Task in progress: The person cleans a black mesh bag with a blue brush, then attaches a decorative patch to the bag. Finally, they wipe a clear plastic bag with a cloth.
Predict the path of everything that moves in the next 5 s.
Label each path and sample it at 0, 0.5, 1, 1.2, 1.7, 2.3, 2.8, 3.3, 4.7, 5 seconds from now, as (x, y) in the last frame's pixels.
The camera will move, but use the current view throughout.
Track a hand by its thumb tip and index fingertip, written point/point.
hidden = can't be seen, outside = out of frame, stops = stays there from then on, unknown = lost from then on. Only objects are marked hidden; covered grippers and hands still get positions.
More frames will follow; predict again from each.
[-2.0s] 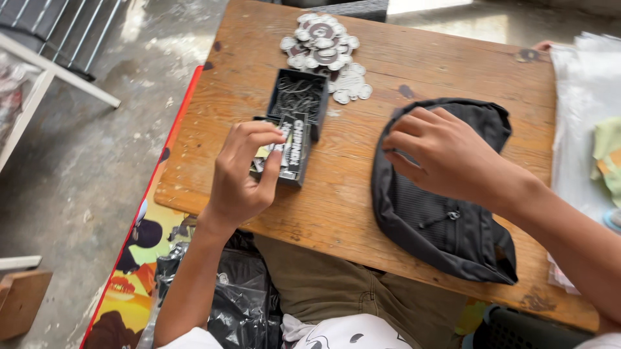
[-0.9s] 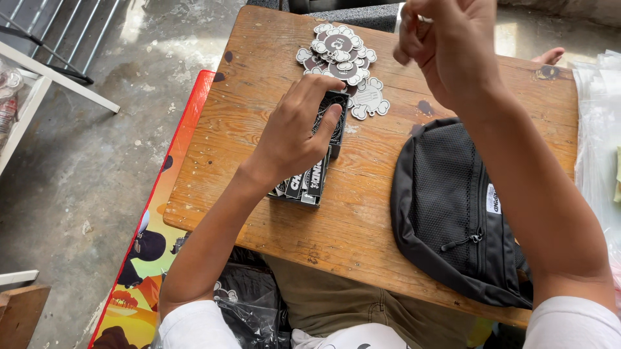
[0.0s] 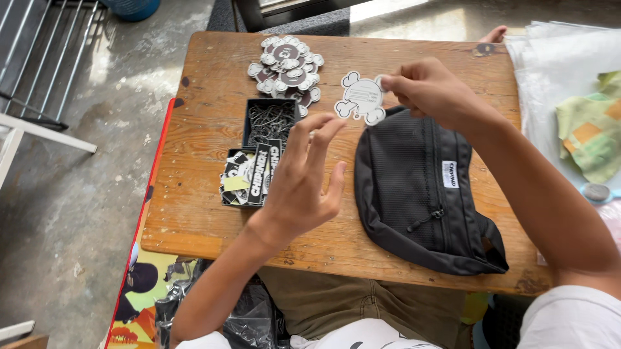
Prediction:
skull-and-crossbones tag: (362, 98) (487, 183) (472, 201) (477, 203) (478, 203) (470, 201) (470, 207) (463, 229) (474, 225) (480, 229)
small metal ball chain: hidden (493, 177) (499, 192) (490, 197) (492, 198) (498, 196) (494, 206) (490, 237) (517, 233) (514, 235)
left hand: (340, 161)/(348, 119) (488, 179)/(491, 176) (477, 194)/(484, 173) (483, 196)/(495, 175) (484, 197)/(494, 177) (476, 196)/(489, 179) (475, 196)/(494, 181) (466, 224)/(491, 207) (493, 239)/(521, 216) (515, 242)/(522, 229)
right hand: (386, 83)/(388, 95) (516, 174)/(508, 183) (509, 192)/(501, 180) (500, 197)/(491, 192) (496, 201)/(488, 197) (512, 196)/(502, 187) (507, 203)/(503, 204) (502, 238)/(499, 237) (524, 240)/(521, 227) (524, 233)/(517, 232)

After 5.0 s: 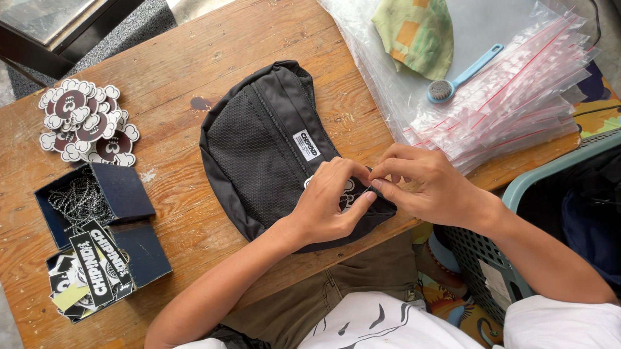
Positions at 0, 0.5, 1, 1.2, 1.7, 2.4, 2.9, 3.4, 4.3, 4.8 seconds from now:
skull-and-crossbones tag: (342, 194) (338, 195) (330, 190) (328, 190) (334, 193) (337, 193) (338, 194) (338, 193) (340, 197) (341, 200)
left hand: (372, 194)/(372, 177) (362, 181)/(364, 183) (362, 185)/(368, 184) (363, 183)/(367, 183) (357, 179)/(361, 182) (358, 179)/(361, 183) (359, 180)/(362, 185) (358, 180)/(363, 185) (365, 187)/(369, 187) (364, 193)/(367, 194)
right hand: (376, 180)/(370, 183) (379, 200)/(375, 196) (378, 200)/(375, 197) (373, 199)/(373, 200) (373, 202)/(385, 209) (380, 204)/(375, 201) (383, 204)/(374, 202) (395, 191)/(374, 198) (382, 180)/(383, 183) (381, 180)/(380, 180)

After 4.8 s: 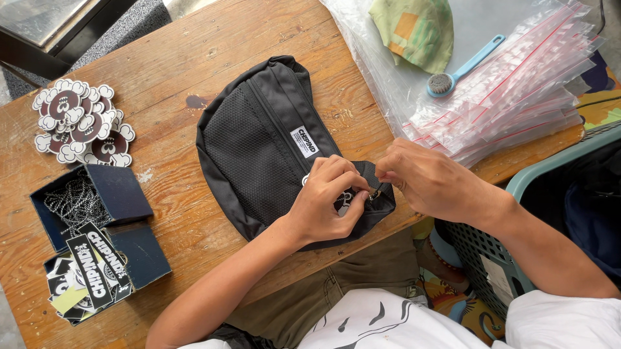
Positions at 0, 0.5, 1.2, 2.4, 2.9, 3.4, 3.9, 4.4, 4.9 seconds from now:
skull-and-crossbones tag: (340, 198) (340, 196) (340, 197) (341, 196) (338, 195) (332, 200) (327, 201) (335, 201) (340, 195)
small metal ball chain: (376, 189) (374, 189) (373, 190) (370, 189) (367, 190) (356, 196) (354, 193) (353, 191) (364, 189)
left hand: (363, 191)/(366, 192) (362, 190)/(362, 192) (361, 193)/(362, 196) (367, 188)/(355, 193) (369, 188)/(359, 192) (345, 176)/(363, 164) (337, 175)/(357, 153) (342, 177)/(357, 167) (360, 193)/(357, 192)
right hand: (380, 177)/(379, 178) (381, 177)/(380, 181) (383, 175)/(378, 178) (370, 190)/(381, 180) (374, 200)/(381, 203) (369, 198)/(376, 206) (344, 197)/(349, 192) (355, 190)/(362, 194) (371, 187)/(368, 191)

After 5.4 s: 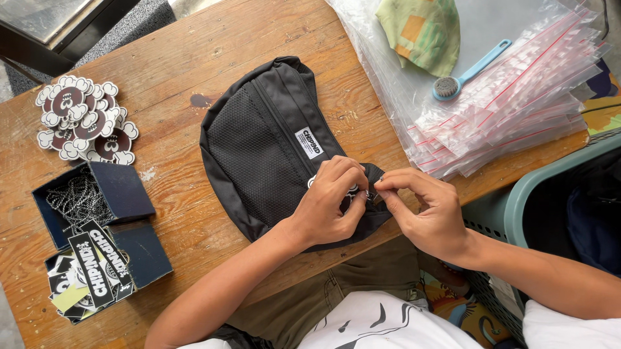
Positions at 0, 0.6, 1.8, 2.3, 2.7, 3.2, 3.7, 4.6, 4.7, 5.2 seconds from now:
right hand: (383, 187)/(377, 189) (379, 185)/(371, 182) (377, 187)/(371, 184) (372, 196)/(367, 189) (376, 188)/(370, 192) (375, 187)/(372, 191) (376, 189)/(377, 193) stops

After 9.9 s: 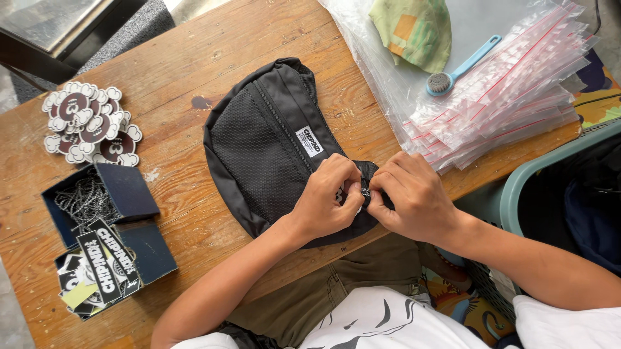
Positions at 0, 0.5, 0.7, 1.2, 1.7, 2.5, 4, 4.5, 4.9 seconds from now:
black mesh bag: (277, 149) (277, 149) (277, 149) (284, 160) (535, 180) (537, 257) hidden hidden hidden
skull-and-crossbones tag: (343, 194) (335, 204) (335, 204) (300, 219) (434, 208) (526, 237) (526, 225) stops
small metal ball chain: (366, 193) (361, 199) (361, 199) (324, 235) (399, 241) hidden hidden hidden hidden
blue brush: (461, 69) (461, 69) (461, 69) (461, 69) (461, 69) (461, 69) (499, 43) (478, 63) (486, 63)
left hand: (357, 182)/(354, 191) (342, 217)/(350, 213) (340, 270)/(348, 256) (292, 270)/(288, 259) (427, 207)/(436, 187) (537, 229)/(534, 214) (423, 99)/(438, 90) (428, 90)/(426, 91) (423, 80)/(420, 80)
right hand: (377, 186)/(375, 191) (346, 148)/(352, 140) (292, 115)/(292, 87) (294, 85)/(317, 64) outside (566, 321)/outside (515, 49)/(514, 45) (491, 65)/(489, 57) (496, 67)/(498, 58)

